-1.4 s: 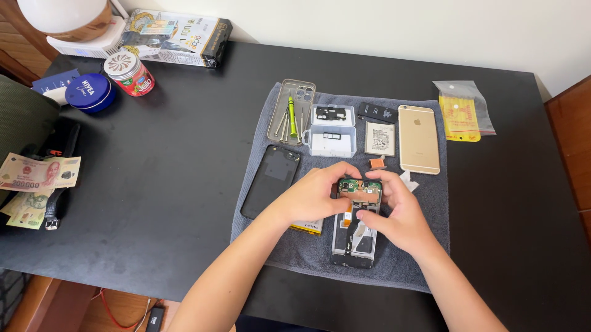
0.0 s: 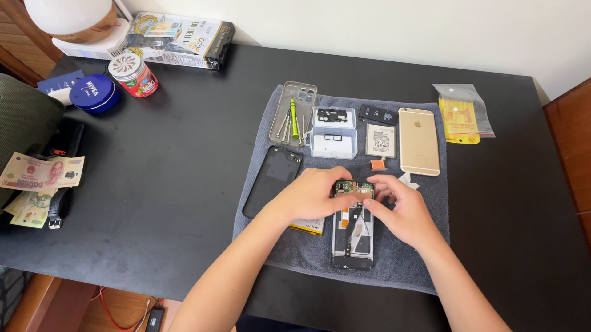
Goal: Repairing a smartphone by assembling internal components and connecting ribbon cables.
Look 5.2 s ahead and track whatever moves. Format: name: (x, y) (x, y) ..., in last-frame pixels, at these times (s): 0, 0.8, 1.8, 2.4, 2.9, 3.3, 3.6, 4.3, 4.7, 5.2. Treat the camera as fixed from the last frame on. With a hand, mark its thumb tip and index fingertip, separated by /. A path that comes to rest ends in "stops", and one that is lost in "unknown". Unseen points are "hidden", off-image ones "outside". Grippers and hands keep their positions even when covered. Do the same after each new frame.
opened smartphone with exposed circuit board: (353, 226) (353, 237) (353, 237) (353, 237) (354, 238) (362, 233) stops
left hand: (354, 200)/(352, 181) (319, 207)/(331, 189) (312, 239)/(321, 190) (315, 237)/(328, 188) (327, 244)/(348, 188) (339, 230)/(348, 180) (336, 223)/(347, 184) (335, 221)/(348, 184) (336, 220)/(347, 186) (327, 179)/(334, 166)
right hand: (367, 204)/(368, 182) (412, 194)/(412, 177) (389, 224)/(387, 214) (406, 216)/(403, 208) (389, 222)/(380, 222) (391, 220)/(383, 222) (393, 223)/(381, 227) (388, 220)/(377, 220) (387, 219)/(378, 219) (387, 216)/(383, 212)

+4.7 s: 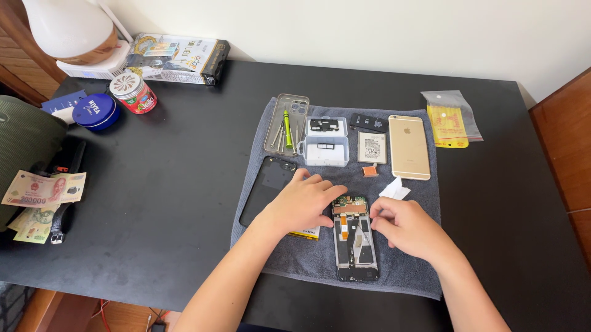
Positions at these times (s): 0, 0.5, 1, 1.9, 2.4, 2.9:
left hand: (330, 226)/(340, 192) (320, 186)/(326, 173) (318, 129)/(322, 123) (318, 135)/(324, 124) (313, 137)/(322, 123) (313, 132)/(323, 122)

